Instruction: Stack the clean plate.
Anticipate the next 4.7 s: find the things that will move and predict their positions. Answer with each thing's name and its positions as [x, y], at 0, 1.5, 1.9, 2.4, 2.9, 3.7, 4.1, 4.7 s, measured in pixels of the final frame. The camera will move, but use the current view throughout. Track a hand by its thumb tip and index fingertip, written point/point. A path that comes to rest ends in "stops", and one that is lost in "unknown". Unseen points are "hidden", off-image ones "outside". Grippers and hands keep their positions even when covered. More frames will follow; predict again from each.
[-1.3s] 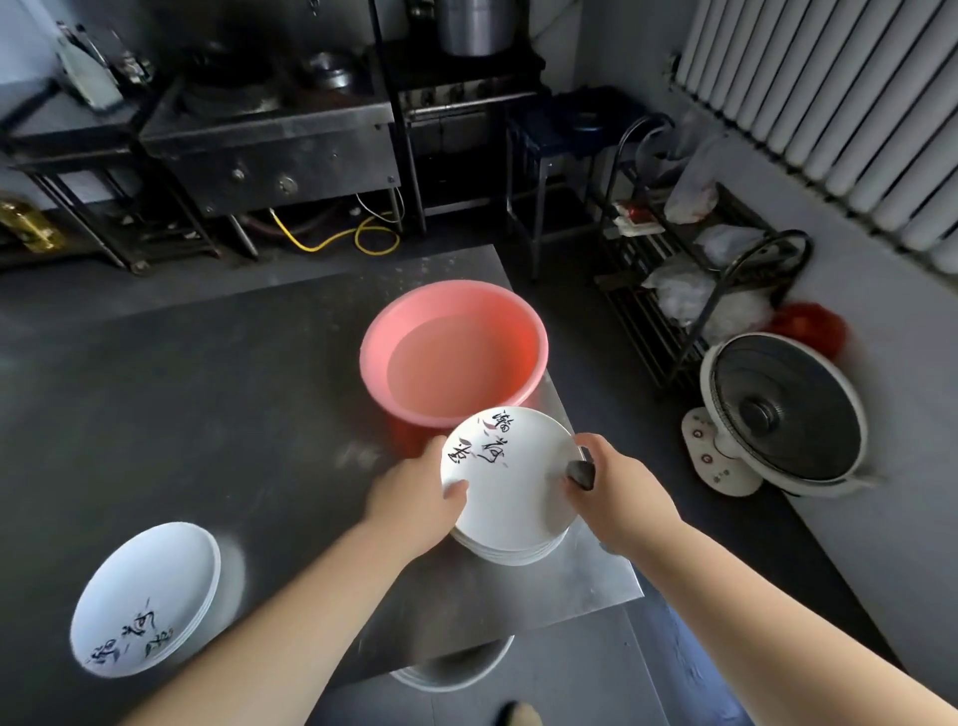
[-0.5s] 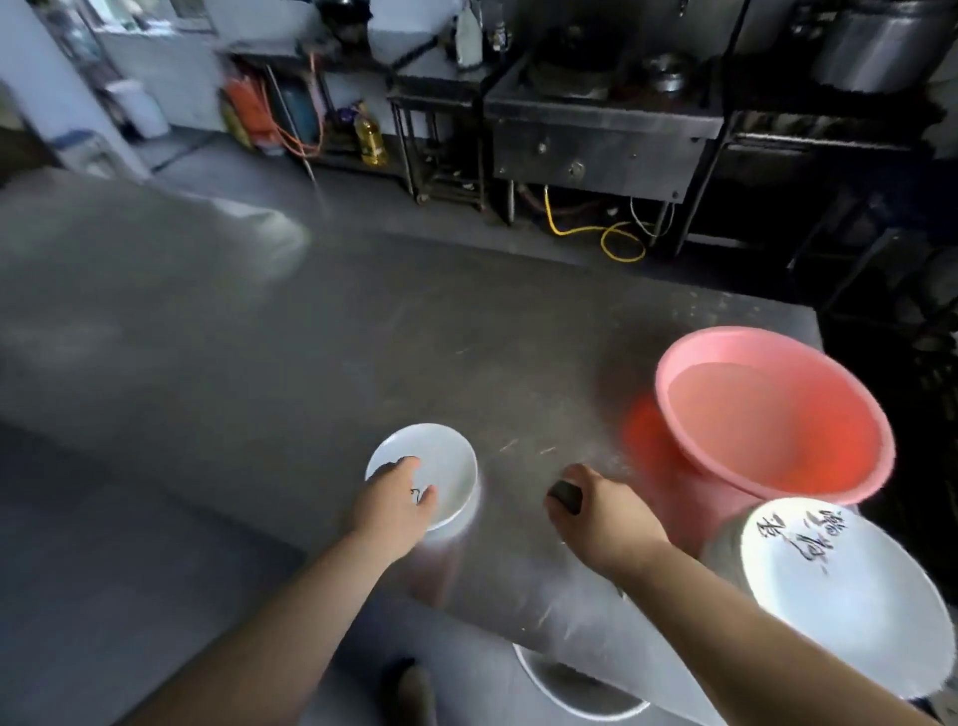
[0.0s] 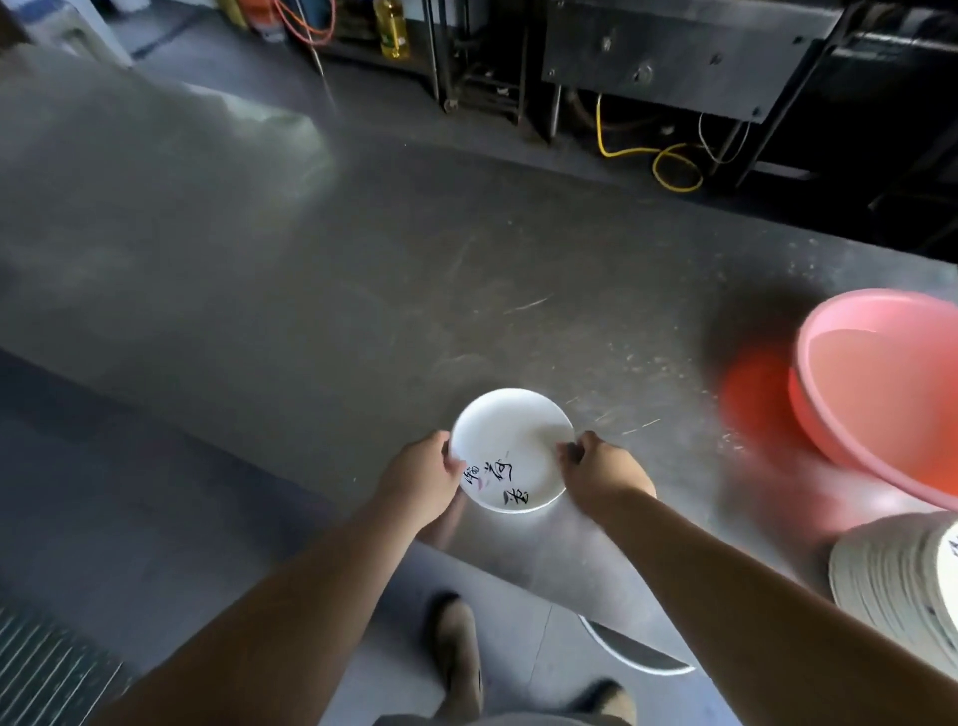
white plate with black calligraphy: [512, 449] [671, 543] [662, 537] [669, 538] stops
gray wiping cloth: [573, 452] [746, 570] [710, 523] [655, 504] [665, 492] [681, 505] [697, 514] [693, 574]
left hand: [458, 459]/[449, 444] [605, 544]/[612, 520] [607, 545]/[600, 497] [611, 558]/[607, 490] stops
right hand: [564, 442]/[575, 458] [737, 564]/[757, 575] [713, 563]/[722, 510] [644, 564]/[647, 497] [649, 560]/[647, 492] [665, 580]/[662, 507] [680, 584]/[680, 517] [694, 651]/[687, 588]

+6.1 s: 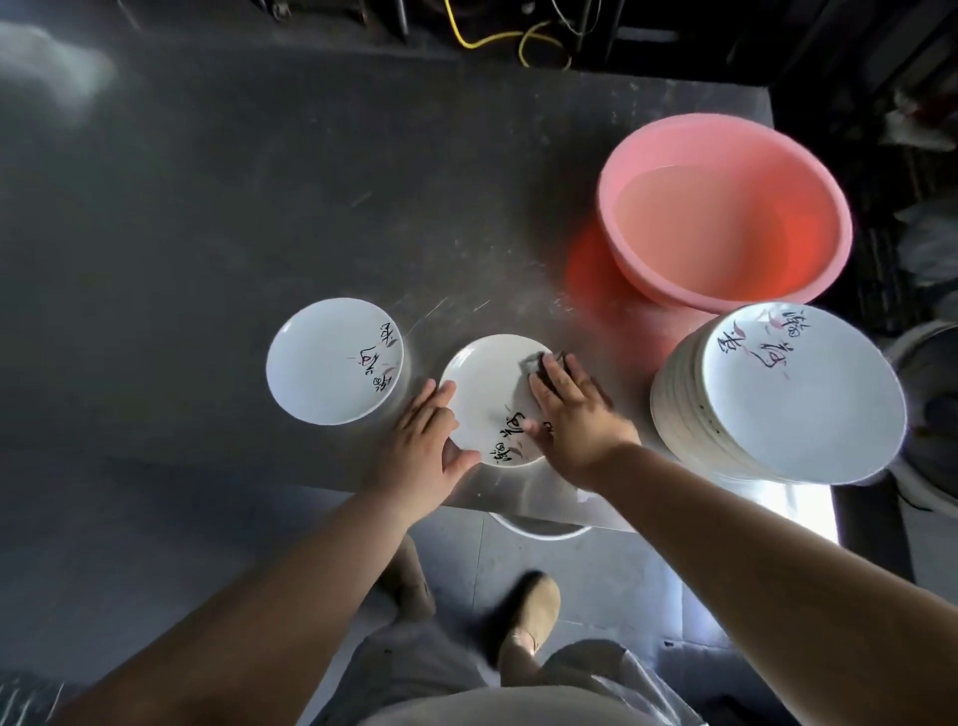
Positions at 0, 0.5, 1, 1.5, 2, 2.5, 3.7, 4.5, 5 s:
white plate with black calligraphy: [506, 400] [508, 394] [512, 389] [518, 388] [518, 392] [523, 388] [531, 364] [509, 239] [526, 184]
gray wiping cloth: [545, 370] [548, 371] [549, 398] [534, 425] [547, 405] [557, 398] [593, 429] [501, 245] [558, 109]
left hand: [477, 451]/[451, 433] [482, 450]/[465, 400] [501, 454]/[472, 413] [493, 447]/[477, 408] [514, 456]/[490, 437] [504, 453]/[492, 427] [470, 339]/[465, 344] [444, 249]/[443, 192] [447, 206]/[446, 127]
right hand: [524, 418]/[537, 370] [529, 415]/[541, 366] [517, 463]/[536, 404] [503, 492]/[522, 427] [523, 465]/[535, 408] [538, 445]/[542, 399] [599, 340]/[604, 357] [481, 370]/[503, 251] [501, 271]/[565, 120]

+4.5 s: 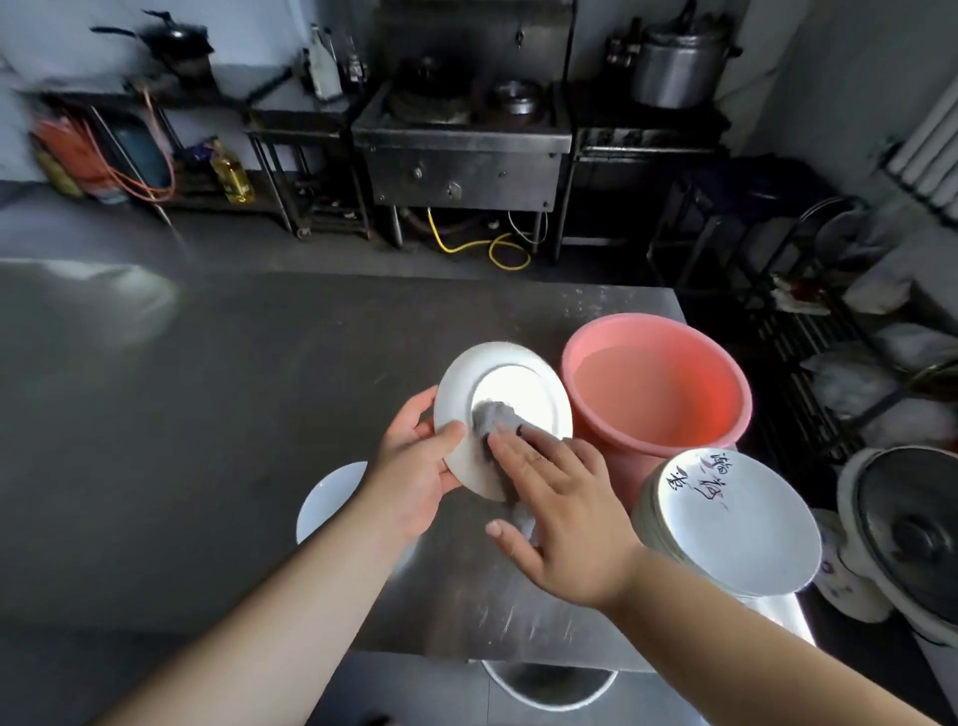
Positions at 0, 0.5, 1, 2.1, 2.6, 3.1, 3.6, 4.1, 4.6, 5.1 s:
white plate with black calligraphy: [503, 419] [514, 390] [517, 349] [542, 369] [541, 319] [531, 344] [537, 307] [522, 320] [518, 312] [511, 332]
gray wiping cloth: [500, 427] [528, 357] [540, 342] [577, 292] [606, 235] [587, 277] [614, 321] [587, 345] [599, 304] [593, 324]
left hand: [460, 428]/[458, 391] [466, 407]/[463, 361] [457, 373]/[452, 318] [487, 382]/[487, 329] [481, 347]/[471, 287] [490, 335]/[491, 266] [525, 342]/[477, 258] [498, 350]/[469, 274] [515, 338]/[532, 307] [500, 341]/[517, 322]
right hand: [492, 514]/[501, 430] [503, 447]/[532, 360] [505, 454]/[544, 359] [553, 366]/[595, 267] [618, 286]/[634, 224] [606, 334]/[618, 265] [566, 395]/[621, 325] [528, 438]/[599, 352] [572, 357]/[619, 297] [564, 366]/[621, 316]

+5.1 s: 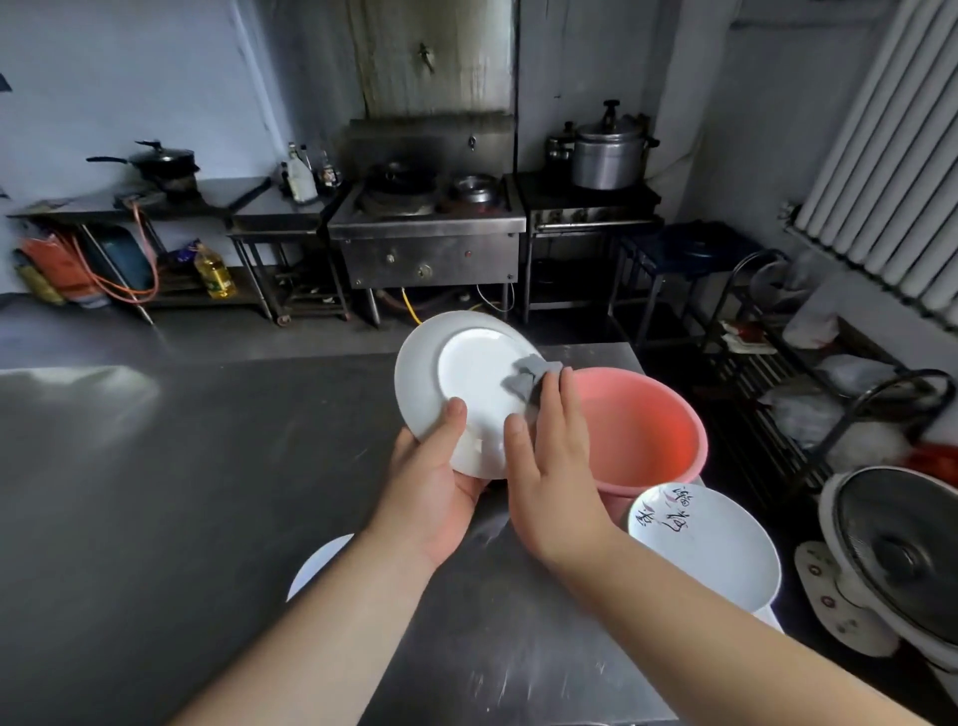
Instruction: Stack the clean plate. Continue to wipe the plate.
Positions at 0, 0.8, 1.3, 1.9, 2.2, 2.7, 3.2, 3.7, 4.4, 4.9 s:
white plate with black calligraphy: [474, 394] [597, 526] [717, 556] [708, 552] [702, 546] [695, 546] [705, 544] stops
white plate with black calligraphy: [329, 576] [329, 576] [329, 576] [329, 576] [329, 576] [329, 576] [329, 576] [329, 576] [350, 593] [451, 576]
gray wiping cloth: [536, 380] [727, 624] [849, 680] [809, 587] [793, 559] [790, 551] [615, 497] [414, 553] [411, 581] [518, 584]
left hand: [460, 401]/[475, 385] [566, 488]/[576, 459] [673, 498]/[676, 495] [661, 533]/[662, 499] [658, 526]/[647, 489] [652, 529]/[638, 498] [502, 503]/[485, 483] [288, 612]/[259, 596] [289, 629]/[287, 615] [398, 606]/[394, 577]
right hand: [514, 416]/[559, 372] [669, 487]/[693, 556] [851, 541]/[806, 598] [782, 567]/[790, 560] [780, 555]/[786, 551] [775, 554]/[793, 556] [592, 500]/[626, 513] [394, 565]/[411, 548] [406, 588]/[411, 575] [510, 581]/[511, 569]

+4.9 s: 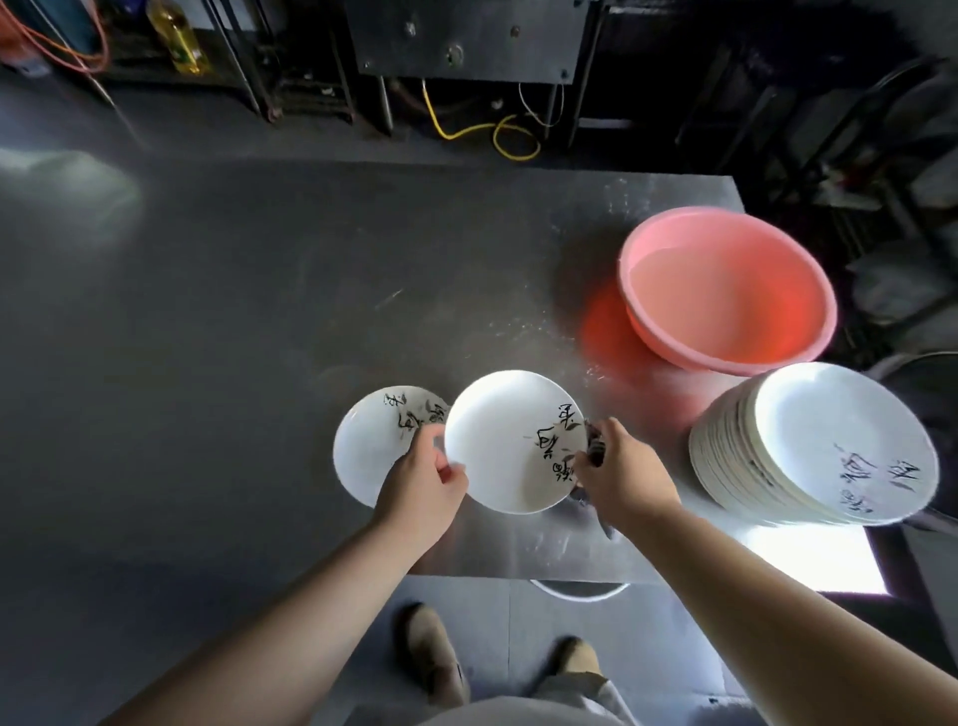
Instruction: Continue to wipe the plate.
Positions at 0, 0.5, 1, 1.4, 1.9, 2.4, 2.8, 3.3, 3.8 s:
white plate with black calligraphy: [516, 442] [566, 468] [566, 464] [567, 463] [568, 463] [570, 463] [571, 463] [567, 461] [564, 457]
gray wiping cloth: [594, 457] [637, 484] [552, 444] [537, 437] [547, 473] [571, 475] [584, 478] [606, 454] [605, 443]
left hand: [457, 467]/[453, 438] [513, 490]/[504, 464] [527, 503]/[504, 442] [529, 502]/[502, 441] [529, 502]/[501, 440] [531, 502]/[503, 440] [531, 501]/[503, 440] [530, 501]/[504, 441] [540, 506]/[509, 480]
right hand: [585, 453]/[586, 441] [629, 483]/[634, 469] [583, 495]/[561, 440] [564, 479]/[544, 432] [557, 501]/[557, 492] [581, 554]/[567, 493] [581, 578]/[577, 492] [584, 514]/[599, 451] [610, 473]/[600, 438]

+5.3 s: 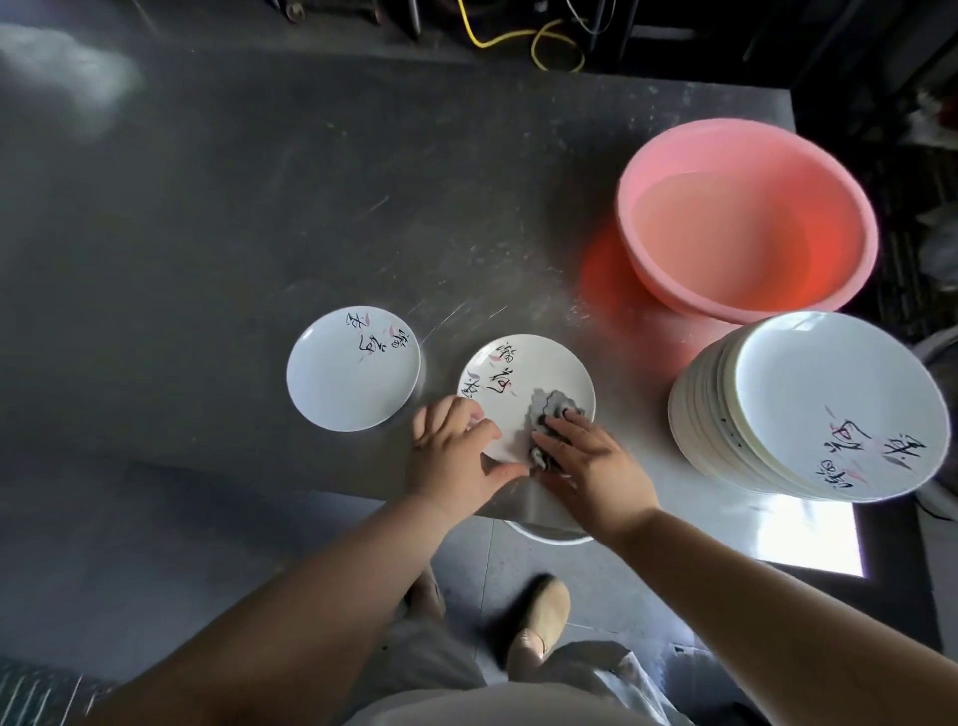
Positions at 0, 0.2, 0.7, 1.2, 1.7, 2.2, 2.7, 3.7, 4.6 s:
white plate with black calligraphy: [525, 400] [536, 381] [533, 396] [535, 402] [534, 400] [534, 394] [534, 398] [557, 230] [567, 30]
gray wiping cloth: [552, 421] [577, 384] [563, 410] [550, 429] [543, 430] [574, 404] [622, 402] [675, 185] outside
left hand: [522, 469]/[494, 444] [492, 446]/[490, 421] [518, 474]/[497, 459] [509, 478]/[509, 456] [502, 466]/[498, 441] [489, 450]/[488, 429] [472, 386]/[457, 391] [482, 210]/[456, 122] [446, 30]/outside
right hand: [544, 476]/[541, 439] [563, 430]/[563, 392] [546, 461]/[543, 424] [538, 484]/[532, 455] [538, 489]/[531, 446] [560, 450]/[556, 419] [617, 391]/[623, 405] [698, 192]/[677, 154] [545, 159]/outside

